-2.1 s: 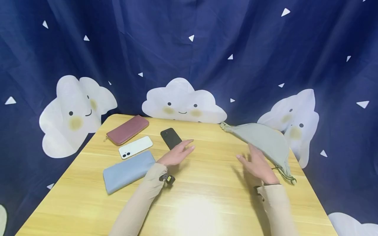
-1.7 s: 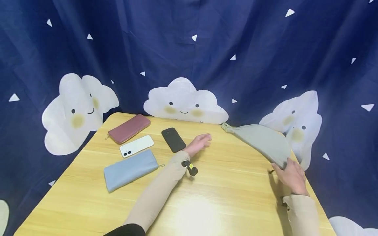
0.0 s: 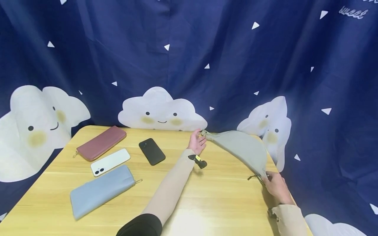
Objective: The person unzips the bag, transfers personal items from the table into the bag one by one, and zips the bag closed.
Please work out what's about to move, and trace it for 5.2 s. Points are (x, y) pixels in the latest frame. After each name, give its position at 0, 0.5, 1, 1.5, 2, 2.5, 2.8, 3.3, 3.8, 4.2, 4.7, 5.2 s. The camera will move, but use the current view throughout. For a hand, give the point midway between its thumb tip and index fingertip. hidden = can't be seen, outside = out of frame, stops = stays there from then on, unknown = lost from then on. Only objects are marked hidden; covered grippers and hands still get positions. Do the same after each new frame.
light gray zippered waist bag: (243, 147) (242, 149) (241, 151) (237, 152) (230, 152) (223, 154) (218, 154) (214, 154) (215, 154) stops
left hand: (199, 132) (196, 131) (195, 133) (190, 135) (184, 137) (177, 140) (173, 141) (172, 142) (173, 146) (184, 149) (214, 165) (227, 175)
right hand: (262, 178) (262, 180) (261, 180) (259, 179) (255, 179) (248, 180) (244, 180) (240, 180) (239, 180) (241, 178) (243, 174) (242, 173)

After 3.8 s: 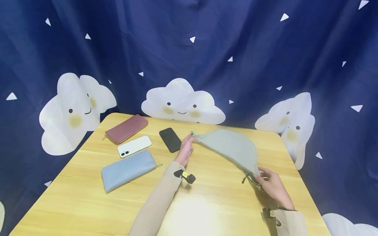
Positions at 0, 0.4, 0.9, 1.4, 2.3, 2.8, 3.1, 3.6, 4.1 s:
left hand: (192, 136) (203, 140) (231, 157) (243, 168) (244, 169) (245, 172) (245, 175) (245, 174) (243, 173)

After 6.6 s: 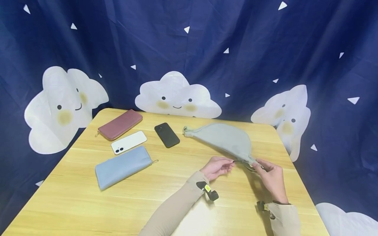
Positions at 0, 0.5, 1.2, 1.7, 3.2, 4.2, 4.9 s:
left hand: (233, 163) (231, 161) (229, 160) (228, 160) (227, 159) (225, 158) (222, 157)

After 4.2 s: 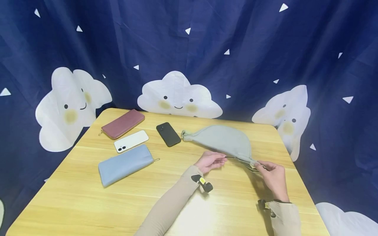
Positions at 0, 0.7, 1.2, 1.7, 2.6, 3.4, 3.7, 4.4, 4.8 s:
left hand: (225, 157) (223, 157) (222, 156) (221, 155) (219, 155) (217, 153) (216, 153) stops

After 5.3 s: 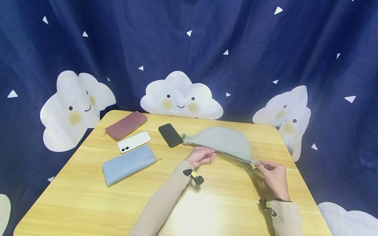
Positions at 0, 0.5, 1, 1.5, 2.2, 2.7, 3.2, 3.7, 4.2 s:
left hand: (214, 152) (213, 152) (210, 151) (209, 150) (208, 150) (206, 150) (205, 149) stops

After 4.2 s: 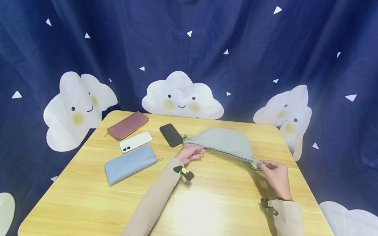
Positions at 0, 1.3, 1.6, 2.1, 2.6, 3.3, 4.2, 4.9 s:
left hand: (203, 148) (199, 147) (197, 146) (195, 146) (193, 146) (191, 145) (187, 144) (184, 143)

